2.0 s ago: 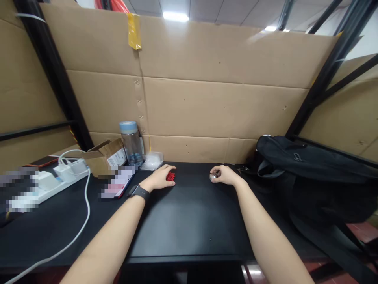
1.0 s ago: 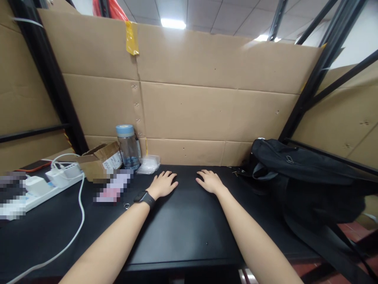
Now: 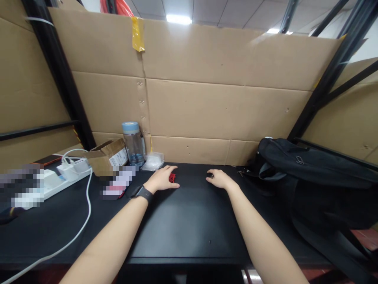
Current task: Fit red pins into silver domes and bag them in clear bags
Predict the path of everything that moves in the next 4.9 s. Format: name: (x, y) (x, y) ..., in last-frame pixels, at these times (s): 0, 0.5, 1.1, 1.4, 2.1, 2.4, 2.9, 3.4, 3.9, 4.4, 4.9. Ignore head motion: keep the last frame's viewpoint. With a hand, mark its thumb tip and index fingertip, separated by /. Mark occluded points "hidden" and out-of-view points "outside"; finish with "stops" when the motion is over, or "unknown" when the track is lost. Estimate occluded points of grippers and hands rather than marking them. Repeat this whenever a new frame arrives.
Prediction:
silver dome: hidden (215, 178) (214, 179) (214, 177) (189, 168) (187, 168) (188, 170) (189, 171) (192, 180) (199, 202) (201, 204)
red pin: hidden hidden hidden (175, 171) hidden hidden hidden (189, 171) (193, 181) (199, 197) (203, 201)
left hand: (178, 185)/(178, 167) (172, 180)/(171, 178) (171, 178)/(172, 180) (175, 170)/(176, 171) (186, 170)/(187, 170) (185, 170)/(186, 170) (186, 172)/(186, 172) (187, 172)/(188, 174) (193, 184)/(195, 180) (171, 182)/(173, 181) (176, 180)/(177, 182)
right hand: (207, 179)/(207, 173) (213, 183)/(211, 171) (217, 183)/(212, 174) (217, 180)/(213, 173) (188, 176)/(190, 165) (188, 177)/(189, 166) (187, 179)/(190, 168) (191, 172)/(191, 175) (194, 176)/(195, 181) (199, 193)/(200, 194) (216, 184)/(211, 176)

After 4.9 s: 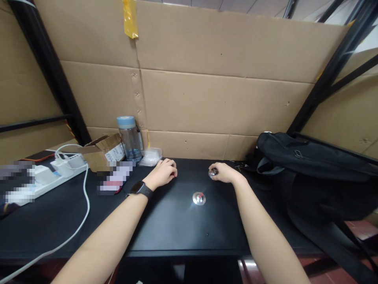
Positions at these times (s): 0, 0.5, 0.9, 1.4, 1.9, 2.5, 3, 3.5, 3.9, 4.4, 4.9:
silver dome: (213, 172) (213, 173) (206, 167) (185, 164) (186, 164) (187, 165) (187, 166) (188, 167) (187, 176) (186, 184) (186, 204)
red pin: hidden hidden (181, 170) (183, 166) (184, 167) (186, 167) (187, 168) (188, 168) (190, 176) (188, 182) (188, 203)
left hand: (174, 175)/(175, 177) (179, 168)/(180, 169) (183, 171)/(184, 168) (186, 166)/(187, 165) (185, 165)/(185, 166) (187, 167)/(187, 168) (188, 166)/(190, 168) (186, 166)/(188, 167) (193, 179)/(193, 175) (189, 183)/(190, 183) (177, 173)/(181, 167)
right hand: (214, 179)/(210, 170) (216, 178)/(210, 170) (209, 173)/(204, 163) (186, 171)/(186, 162) (185, 171)/(189, 165) (189, 169)/(190, 167) (190, 168)/(191, 165) (191, 167)/(191, 169) (193, 171)/(193, 174) (196, 171)/(197, 171) (213, 177)/(210, 169)

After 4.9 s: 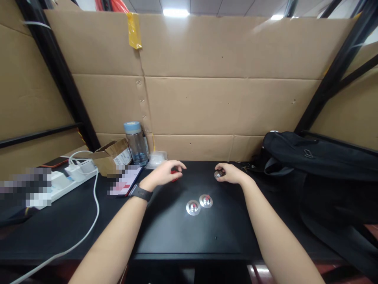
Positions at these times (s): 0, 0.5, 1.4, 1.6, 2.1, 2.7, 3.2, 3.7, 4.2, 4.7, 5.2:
silver dome: (219, 174) (218, 176) (193, 168) (192, 168) (192, 167) (193, 168) (193, 177) (193, 188) (194, 195) stops
red pin: hidden hidden (190, 169) (190, 169) (191, 169) (193, 169) (195, 177) (196, 186) (195, 193) stops
left hand: (182, 176)/(187, 170) (173, 183)/(173, 185) (192, 172)/(192, 171) (193, 171)/(193, 171) (191, 169)/(192, 171) (191, 170)/(191, 170) (195, 179)/(196, 177) (195, 186)/(196, 187) (184, 175)/(188, 174) (179, 180)/(176, 178) (179, 178)/(175, 180)
right hand: (219, 180)/(216, 171) (220, 180)/(217, 169) (195, 177)/(194, 164) (195, 177)/(193, 164) (193, 176)/(194, 165) (195, 171)/(195, 174) (198, 177)/(198, 179) (202, 179)/(201, 181) (219, 180)/(214, 171) stops

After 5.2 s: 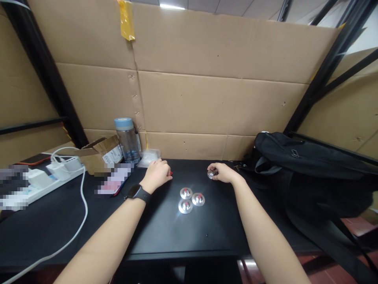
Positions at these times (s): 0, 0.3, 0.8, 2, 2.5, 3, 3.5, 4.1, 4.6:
silver dome: (211, 174) (211, 173) (208, 170) (186, 166) (185, 167) (183, 168) (190, 169) (194, 186) (189, 185)
red pin: hidden hidden (176, 179) hidden hidden hidden hidden (180, 167) (181, 176)
left hand: (171, 177)/(167, 178) (170, 178)/(169, 180) (176, 178)/(174, 181) (183, 167)/(184, 167) (183, 168)/(184, 171) (181, 168)/(183, 170) (187, 167)/(186, 170) (179, 167)/(179, 169) (181, 176)/(181, 177)
right hand: (214, 179)/(209, 171) (214, 179)/(209, 172) (211, 177)/(205, 169) (185, 174)/(187, 162) (185, 176)/(187, 164) (183, 176)/(185, 167) (186, 172)/(186, 167) (192, 178)/(183, 176) (195, 187)/(190, 186)

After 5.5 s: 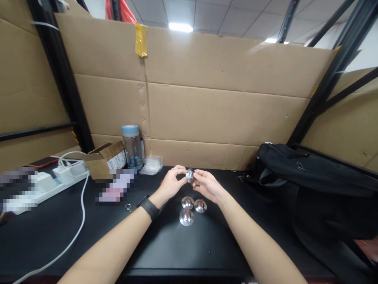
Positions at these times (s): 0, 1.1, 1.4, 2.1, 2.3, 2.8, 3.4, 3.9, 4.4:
silver dome: (190, 175) (189, 176) (188, 183) (190, 193) stops
silver dome: hidden hidden hidden hidden hidden (213, 183) (208, 178) (199, 175) (190, 175)
red pin: (187, 174) (189, 178) (189, 180) (191, 191) stops
red pin: hidden hidden hidden hidden hidden hidden (172, 181) (178, 172) (187, 175)
left hand: (191, 177)/(191, 178) (187, 178)/(188, 179) (186, 176)/(188, 175) (191, 190)/(194, 190) (188, 188)/(193, 183) (168, 186)/(170, 179) (171, 179)/(172, 182) (178, 171)/(179, 172) (188, 176)/(189, 173)
right hand: (195, 175)/(193, 176) (191, 178)/(188, 178) (193, 181)/(190, 183) (207, 177)/(205, 177) (210, 185)/(209, 178) (214, 188)/(209, 180) (210, 184)/(203, 175) (201, 184)/(197, 169) (191, 183)/(190, 170)

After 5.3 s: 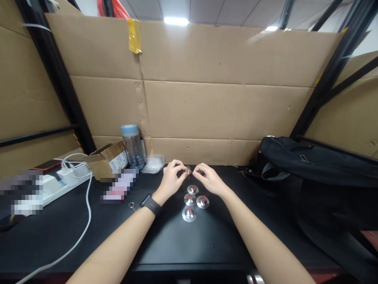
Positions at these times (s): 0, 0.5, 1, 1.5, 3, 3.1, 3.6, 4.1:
silver dome: (188, 172) (203, 175) (203, 192) stops
red pin: (190, 172) (204, 172) (205, 189) stops
small clear plastic bag: hidden hidden hidden hidden (155, 166) (155, 166) (165, 160) (189, 175)
left hand: (188, 172)/(188, 172) (182, 172)/(186, 165) (171, 178)/(172, 175) (172, 179)/(173, 179) (151, 176)/(156, 170) (150, 177)/(156, 169) (164, 160)/(163, 161) (189, 173)/(185, 176)
right hand: (194, 173)/(194, 176) (205, 172)/(206, 176) (207, 185)/(208, 189) (217, 184)/(211, 178) (211, 181)/(207, 178) (211, 181)/(207, 178) (216, 186)/(211, 177) (197, 179)/(195, 165)

